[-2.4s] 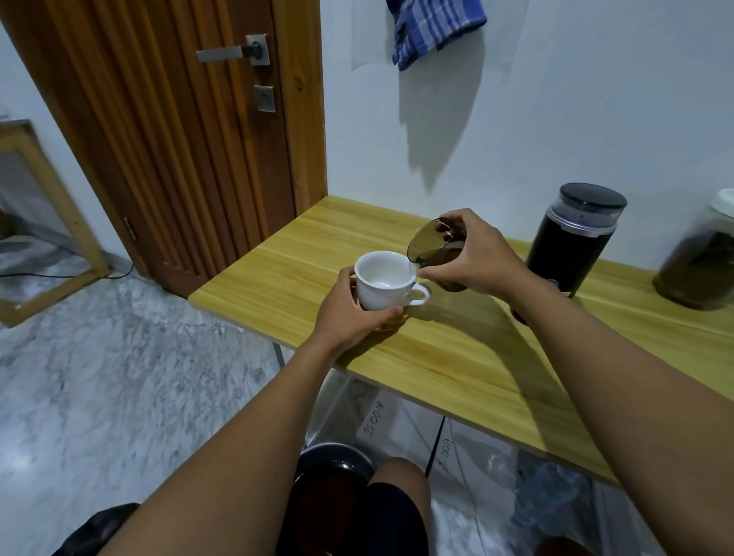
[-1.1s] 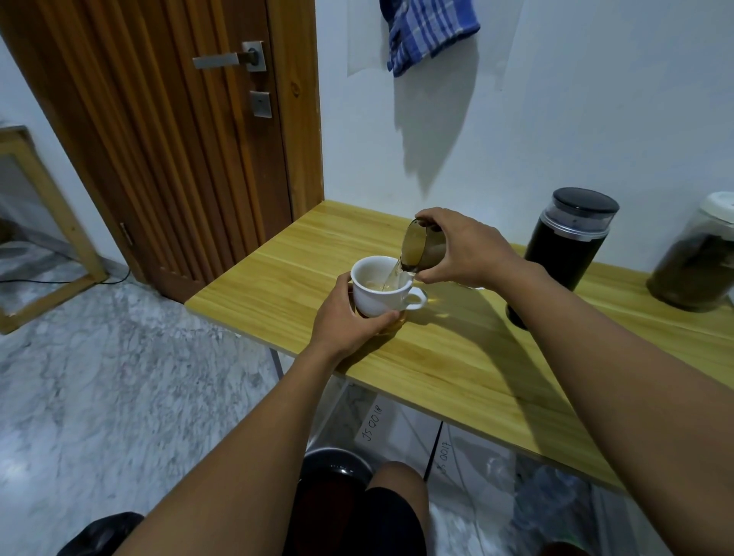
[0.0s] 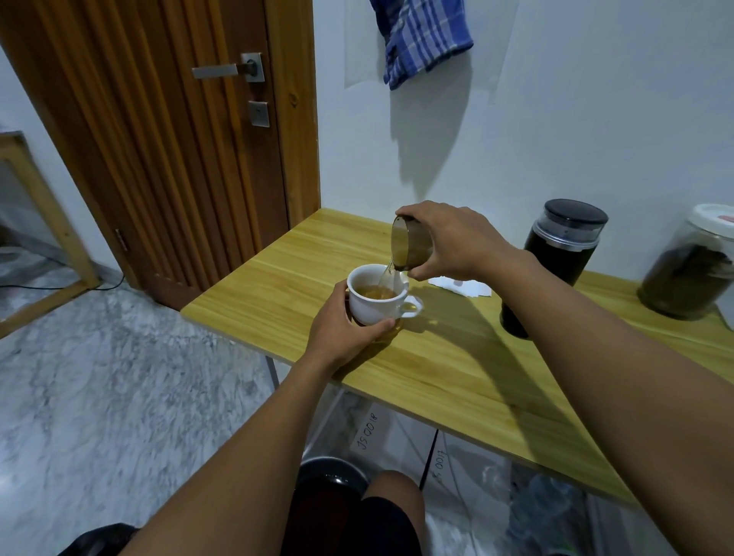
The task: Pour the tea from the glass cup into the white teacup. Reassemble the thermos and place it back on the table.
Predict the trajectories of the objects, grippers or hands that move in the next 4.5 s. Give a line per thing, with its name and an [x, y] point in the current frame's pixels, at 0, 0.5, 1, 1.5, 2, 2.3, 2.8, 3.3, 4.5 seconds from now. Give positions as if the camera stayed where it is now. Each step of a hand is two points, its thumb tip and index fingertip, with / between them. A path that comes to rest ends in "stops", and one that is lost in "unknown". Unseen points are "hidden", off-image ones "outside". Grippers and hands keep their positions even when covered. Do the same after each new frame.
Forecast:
smoky glass cup: [413, 243] [405, 244] [397, 250] [405, 258] [409, 260] [417, 254] [483, 304] [595, 347] [596, 339]
black thermos: [560, 254] [560, 254] [560, 254] [560, 254] [560, 254] [560, 254] [560, 254] [560, 254] [623, 209]
left hand: [394, 321]/[361, 279] [394, 321]/[362, 279] [395, 322]/[363, 279] [393, 321]/[362, 280] [393, 320]/[361, 279] [396, 322]/[363, 280] [401, 295]/[348, 253] [539, 275]/[502, 242] [629, 235]/[626, 227]
right hand: [409, 272]/[398, 215] [404, 273]/[386, 214] [400, 275]/[376, 224] [408, 287]/[387, 231] [409, 287]/[393, 228] [408, 282]/[406, 221] [464, 310]/[483, 258] [574, 339]/[593, 308] [595, 319]/[577, 292]

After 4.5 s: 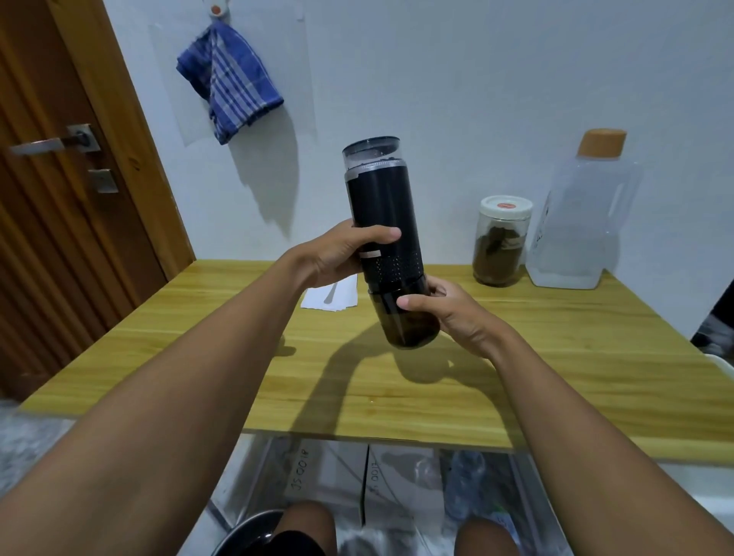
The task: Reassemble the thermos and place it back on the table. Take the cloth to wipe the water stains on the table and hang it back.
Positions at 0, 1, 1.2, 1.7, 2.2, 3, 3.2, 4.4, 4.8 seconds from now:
smoky glass cup: [407, 321] [416, 310] [409, 316] [408, 311] [417, 303] [413, 271] stops
black thermos: [384, 218] [380, 203] [387, 207] [403, 211] [406, 216] [413, 213] [418, 214] [414, 227] [414, 227]
left hand: [398, 236]/[405, 229] [405, 227]/[411, 223] [404, 225]/[412, 226] [433, 228]/[420, 215] [429, 211]/[417, 205] [429, 219]/[417, 203] [434, 222]/[425, 206] [234, 87]/[213, 72] [209, 59]/[189, 39]
right hand: [397, 305]/[391, 286] [413, 274]/[380, 278] [393, 286]/[378, 284] [386, 289]/[391, 271] [395, 281]/[401, 261] [400, 260]/[416, 237] [402, 262]/[419, 239] [282, 90]/[291, 85] [222, 50]/[241, 36]

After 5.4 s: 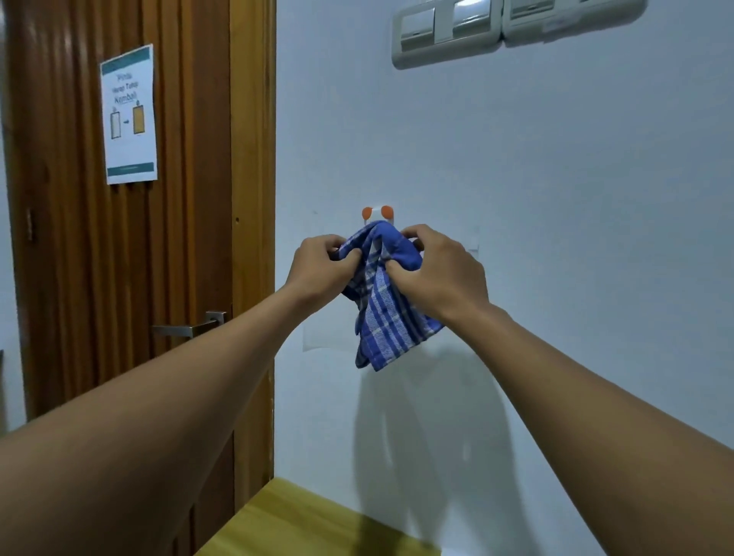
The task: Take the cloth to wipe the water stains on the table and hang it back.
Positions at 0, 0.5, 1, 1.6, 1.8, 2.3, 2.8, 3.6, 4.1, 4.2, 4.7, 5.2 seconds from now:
blue plaid cloth: [384, 296] outside outside outside outside outside outside outside outside outside outside outside
left hand: [358, 245]/[356, 248] [492, 462]/[477, 451] outside outside outside outside outside outside outside outside outside outside
right hand: [388, 257]/[397, 237] [564, 508]/[561, 445] outside outside outside outside outside outside outside outside outside outside

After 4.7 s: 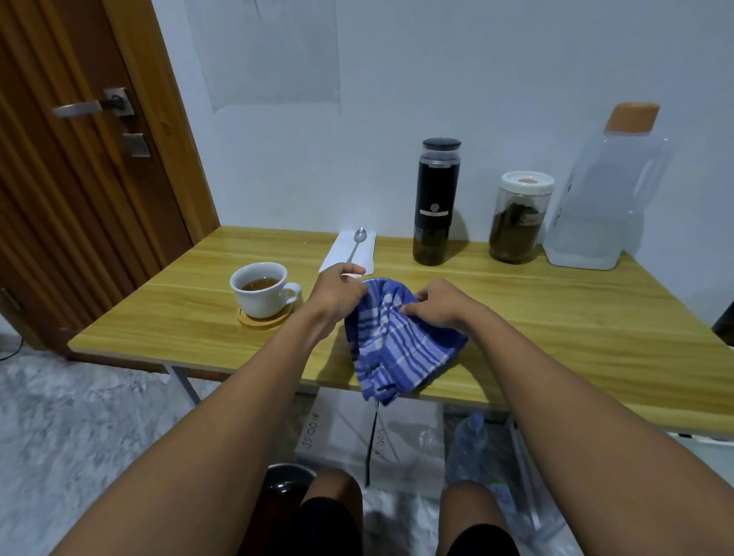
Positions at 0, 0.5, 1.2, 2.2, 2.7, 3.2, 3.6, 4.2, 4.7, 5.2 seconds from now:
blue plaid cloth: [396, 338] [357, 235] [296, 74] [273, 70] [266, 62] [259, 54] stops
white teacup: [262, 290] [262, 290] [262, 290] [262, 290] [262, 290] [262, 290] [262, 290] [262, 290] [262, 289] [291, 291]
round wooden coaster: [265, 318] [265, 318] [265, 318] [265, 318] [265, 318] [265, 318] [265, 318] [265, 318] [267, 319] [295, 321]
left hand: [358, 287]/[362, 275] [340, 163]/[344, 166] outside [238, 10]/[246, 14] [245, 6]/[254, 9] [250, 50]/[246, 24] [265, 157]/[260, 136] [237, 271]/[223, 269] [228, 278]/[250, 301] [257, 280]/[278, 304]
right hand: [398, 305]/[412, 312] [358, 188]/[368, 184] [299, 5]/[294, 6] [267, 1]/[264, 9] [264, 18]/[273, 17] [278, 32]/[280, 21] [300, 141]/[302, 137] [290, 273]/[291, 284] [276, 273]/[289, 295] [309, 276]/[319, 294]

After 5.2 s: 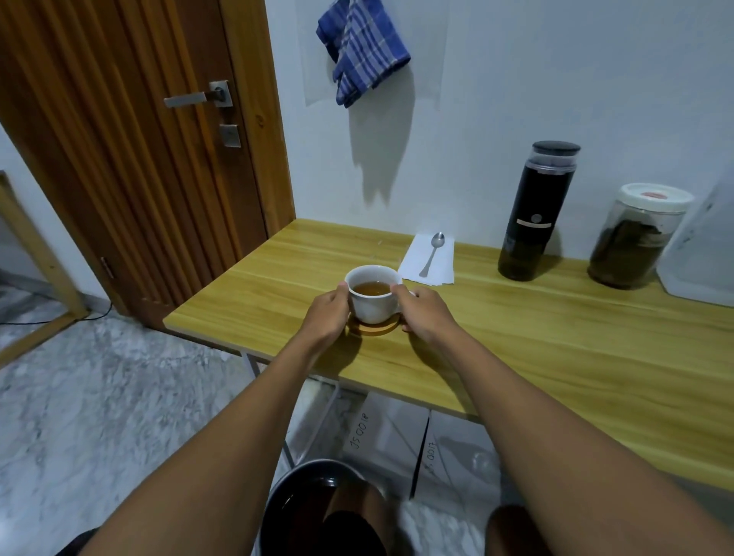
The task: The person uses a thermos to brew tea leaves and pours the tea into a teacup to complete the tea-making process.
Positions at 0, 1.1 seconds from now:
white teacup: [374, 293] [525, 313]
round wooden coaster: [374, 326] [522, 346]
left hand: [341, 279]/[359, 305] [494, 293]/[503, 326]
right hand: [395, 280]/[399, 300] [553, 302]/[546, 320]

